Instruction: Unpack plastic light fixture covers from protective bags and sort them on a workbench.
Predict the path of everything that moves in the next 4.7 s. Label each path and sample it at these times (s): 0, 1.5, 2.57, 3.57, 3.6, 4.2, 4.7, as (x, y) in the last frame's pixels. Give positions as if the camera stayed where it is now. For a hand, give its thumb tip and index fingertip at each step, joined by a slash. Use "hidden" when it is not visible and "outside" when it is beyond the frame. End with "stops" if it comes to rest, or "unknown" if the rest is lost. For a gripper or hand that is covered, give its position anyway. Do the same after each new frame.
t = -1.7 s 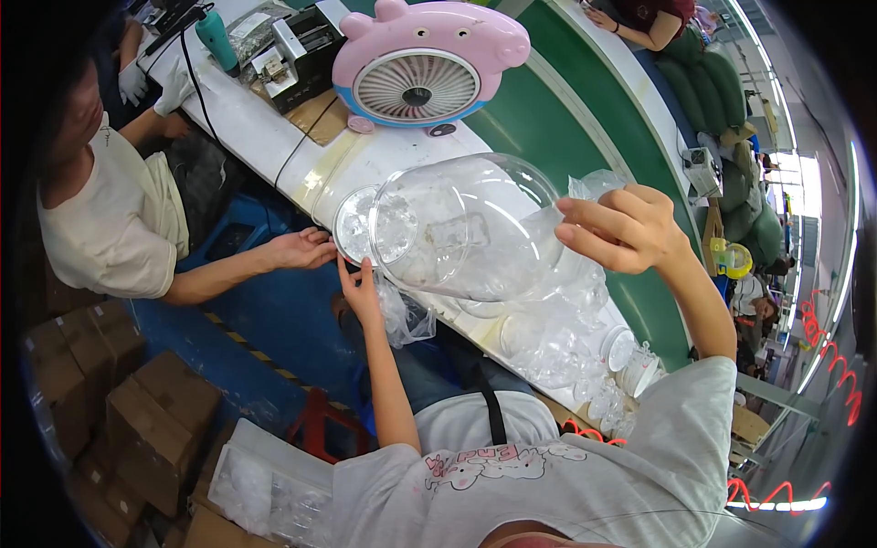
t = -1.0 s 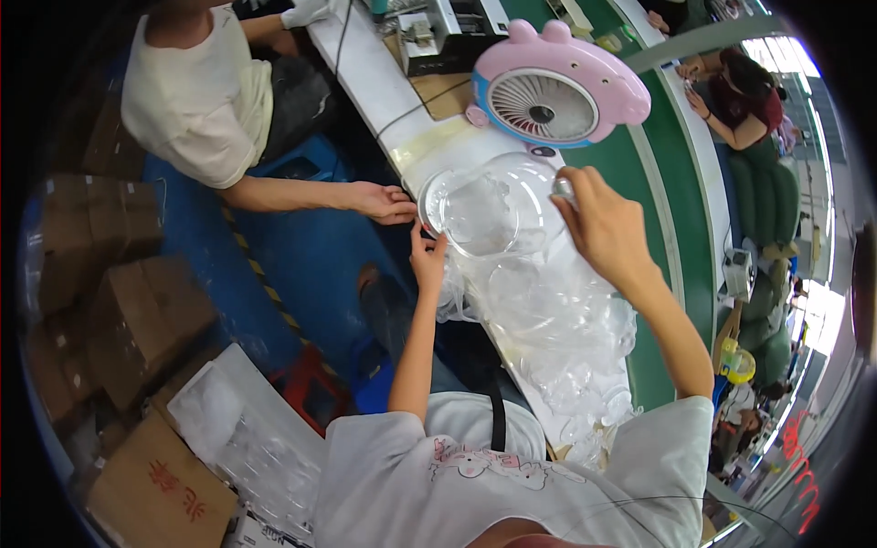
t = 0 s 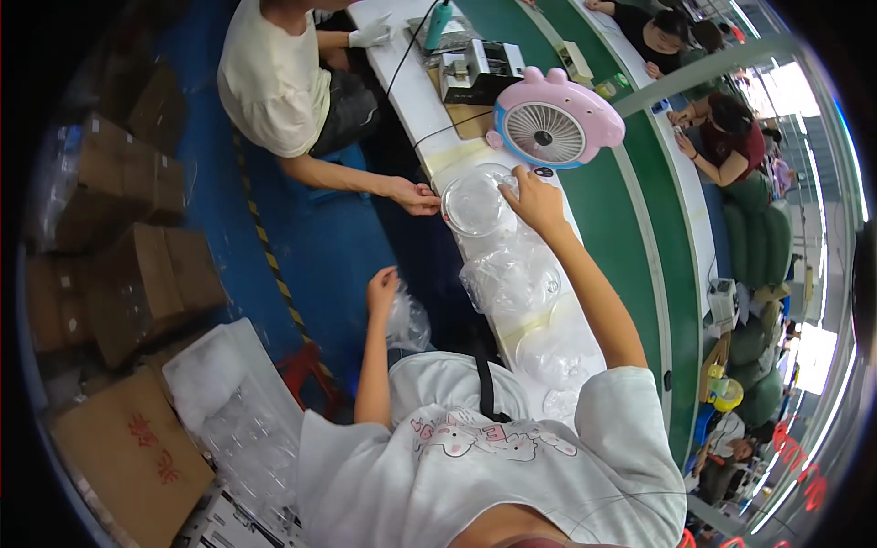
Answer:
clear dome cover with white base: (481, 200) (434, 50) stops
clear protective plastic bag: (510, 278) (551, 361) (586, 317) (520, 344) (520, 337) (522, 292) (509, 316)
crumpled clear plastic bag: (406, 319) (521, 370) (507, 370) hidden hidden (480, 307) hidden
left hand: (395, 271)/(396, 266) (512, 342)/(506, 329) (521, 312)/(537, 311) (531, 286)/(533, 285) (529, 279)/(529, 281) (495, 262)/(490, 258) (490, 277)/(488, 270)
right hand: (504, 189)/(521, 177) (631, 364)/(629, 358) (597, 307)/(582, 294) (580, 303)/(565, 298) (578, 296)/(565, 292) (533, 270)/(534, 265) (552, 297)/(541, 295)

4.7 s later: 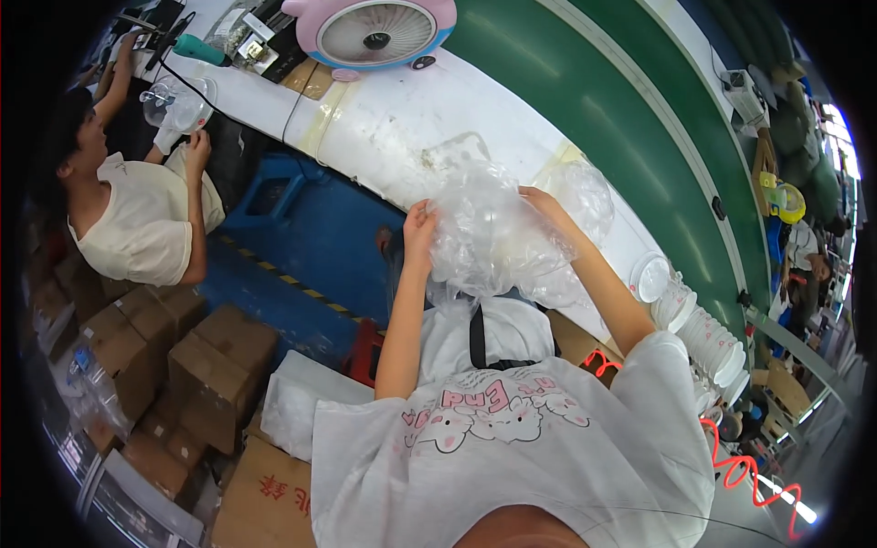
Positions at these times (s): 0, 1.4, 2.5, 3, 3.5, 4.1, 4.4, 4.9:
clear plastic dome cover: (473, 208) (482, 218) (497, 213) (489, 217) (425, 251) (310, 379) (311, 408) (317, 431)
clear protective plastic bag: (486, 233) (492, 221) (497, 217) (492, 221) (426, 254) (310, 379) (311, 408) (316, 430)
crumpled clear plastic bag: hidden (440, 298) (438, 292) (460, 324) (331, 401) (296, 508) (314, 517) (330, 506)
bagged clear dome cover: (578, 199) (577, 198) (604, 214) (618, 228) (589, 200) (554, 81) (278, 245) (251, 419)
left hand: (437, 210)/(433, 201) (471, 231)/(470, 207) (509, 208)/(511, 201) (486, 214)/(485, 211) (417, 257)/(407, 257) (309, 382)/(304, 387) (314, 413)/(314, 418) (322, 434)/(328, 437)
right hand: (519, 194)/(508, 194) (585, 207)/(593, 193) (632, 231)/(637, 224) (635, 230)/(636, 224) (614, 198)/(620, 172) (596, 57)/(617, 61) (293, 189)/(291, 164) (239, 380)/(231, 378)

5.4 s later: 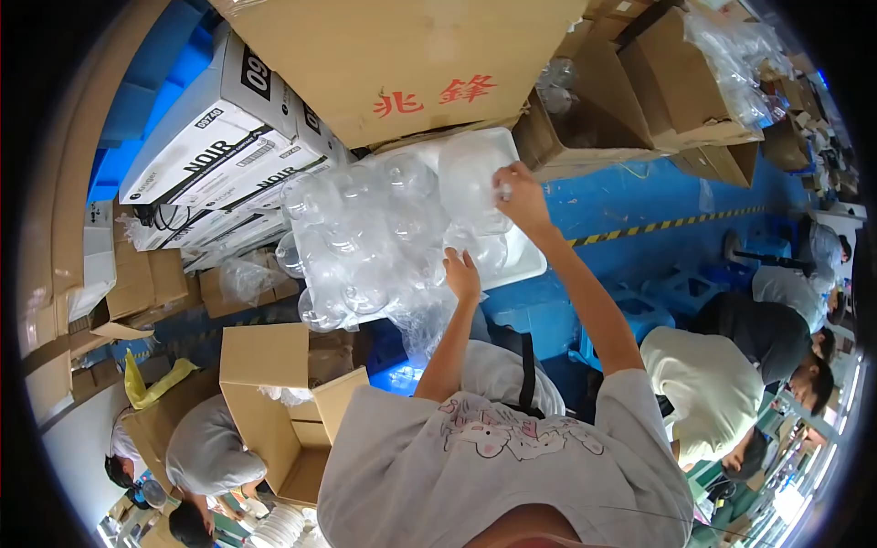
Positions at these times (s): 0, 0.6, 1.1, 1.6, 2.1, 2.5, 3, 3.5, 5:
clear plastic dome cover: (474, 249) (424, 239) (418, 244) hidden hidden hidden hidden hidden (442, 250)
clear protective plastic bag: (476, 251) (427, 241) (421, 246) hidden hidden hidden hidden hidden (445, 252)
crumpled clear plastic bag: (422, 323) (472, 309) stops
bagged clear dome cover: (477, 178) (440, 169) (440, 169) hidden hidden hidden hidden hidden hidden
bagged clear dome cover: hidden hidden hidden hidden (475, 531) (414, 522) (477, 524) (490, 317) (440, 161)
left hand: (463, 251)/(452, 250) (426, 239)/(415, 241) (430, 255)/(413, 250) (448, 305)/(445, 296) (583, 375)/(584, 368) (564, 339)/(568, 336) (533, 329)/(536, 325) (415, 323)/(415, 318) (452, 245)/(431, 240)
right hand: (499, 197)/(499, 186) (423, 206)/(415, 202) (434, 267)/(416, 252) (643, 531)/(645, 527) (514, 539)/(517, 546) (441, 533)/(437, 543) (493, 538)/(495, 543) (515, 354)/(522, 343) (472, 150)/(474, 136)

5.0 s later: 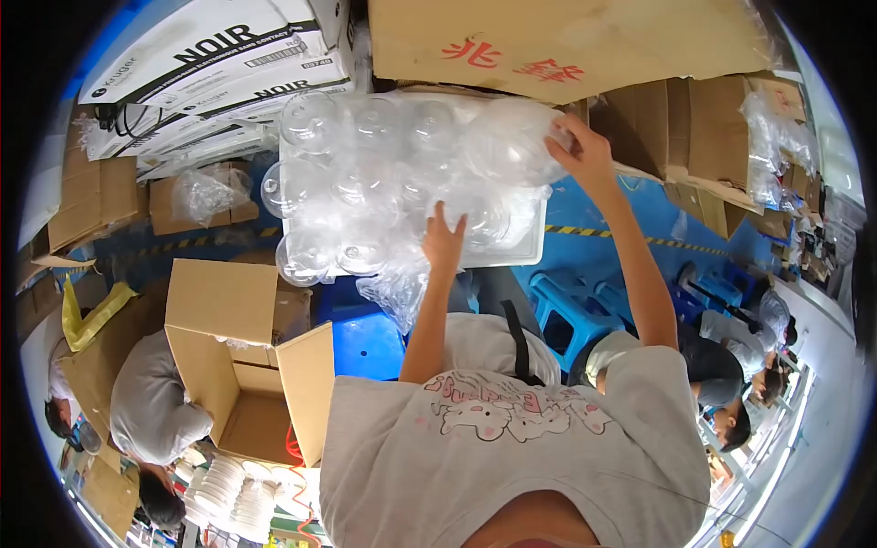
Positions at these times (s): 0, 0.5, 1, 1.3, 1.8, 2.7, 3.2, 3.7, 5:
clear plastic dome cover: (452, 219) (494, 237) (494, 260) (483, 257) (474, 214) (470, 217) hidden hidden hidden
clear protective plastic bag: (455, 222) (497, 239) (498, 261) (486, 258) (477, 215) (474, 217) hidden hidden hidden
bagged clear dome cover: (514, 142) (590, 218) (533, 194) (535, 189) (572, 172) (432, 123) hidden hidden hidden
left hand: (466, 217)/(443, 204) (507, 262)/(493, 250) (515, 280)/(501, 277) (506, 272)/(491, 270) (484, 221)/(470, 223) (486, 237)/(458, 237) (459, 287)/(451, 283) (524, 244)/(515, 224) (484, 235)/(477, 230)
right hand: (551, 145)/(559, 131) (618, 221)/(622, 216) (566, 191)/(565, 191) (568, 182)/(567, 185) (607, 164)/(602, 158) (425, 106)/(424, 87) (444, 115)/(442, 78) (553, 236)/(541, 226) (665, 257)/(664, 255)

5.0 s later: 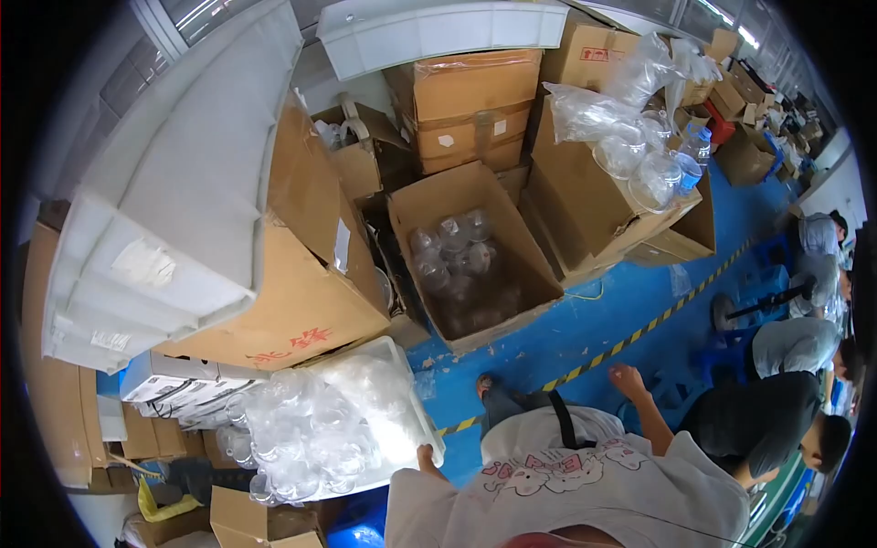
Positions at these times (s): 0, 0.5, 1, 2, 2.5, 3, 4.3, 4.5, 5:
clear dome cover in plastic wrap: hidden hidden hidden (469, 314) (475, 317) (471, 327) (482, 260) (482, 252) (509, 273)
clear plastic dome cover: hidden hidden hidden (487, 315) (490, 313) (484, 308) (499, 236) (527, 226) (678, 336)
clear protective plastic bag: hidden hidden hidden (487, 317) (491, 314) (485, 310) (498, 239) (526, 230) (677, 339)
left hand: (422, 448)/(419, 445) (413, 434)/(407, 431) (433, 394)/(428, 385) (492, 327)/(493, 332) (457, 334)/(459, 342) (465, 340)/(462, 350) (453, 265)/(464, 271) (447, 248)/(460, 254) (500, 279)/(494, 261)
right hand: (612, 371)/(612, 369) (575, 384)/(569, 380) (673, 248)/(689, 236) (515, 336)/(516, 334) (506, 332)/(506, 329) (505, 331)/(508, 328) (539, 286)/(544, 278) (572, 289)/(578, 282) (687, 407)/(670, 389)

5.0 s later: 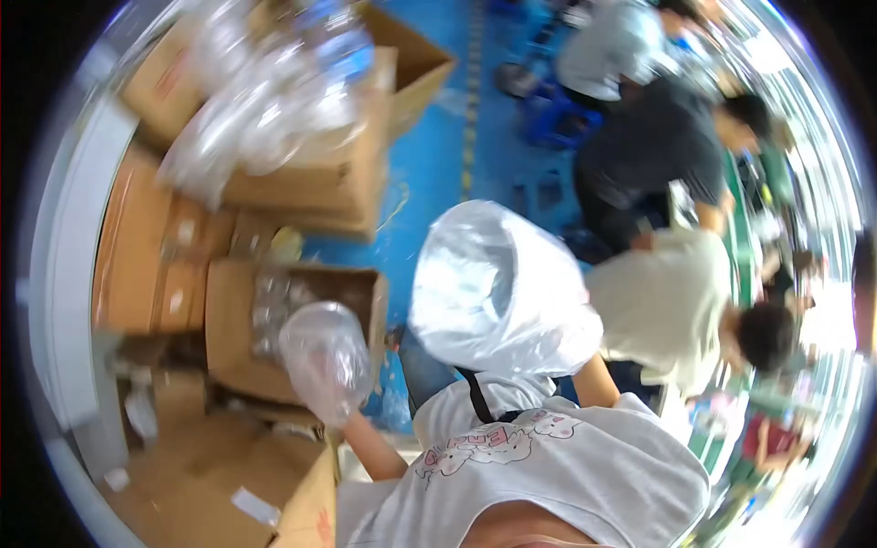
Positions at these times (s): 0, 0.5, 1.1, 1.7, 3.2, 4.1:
clear dome cover in plastic wrap: (326, 359) (525, 359) (609, 443) (639, 442) (685, 464) (685, 464)
clear plastic dome cover: (502, 292) (624, 430) (631, 507) (663, 501) (676, 505) (684, 501)
clear protective plastic bag: (504, 297) (622, 433) (629, 508) (662, 500) (676, 505) (714, 506)
left hand: (328, 363)/(309, 356) (515, 337)/(518, 331) (621, 409)/(615, 421) (655, 418)/(647, 420) (651, 497)/(662, 491) (704, 484)/(706, 478)
right hand: (577, 294)/(544, 276) (615, 463)/(617, 456) (619, 519)/(619, 523) (656, 502)/(656, 505) (667, 504)/(672, 501) (666, 501)/(671, 500)

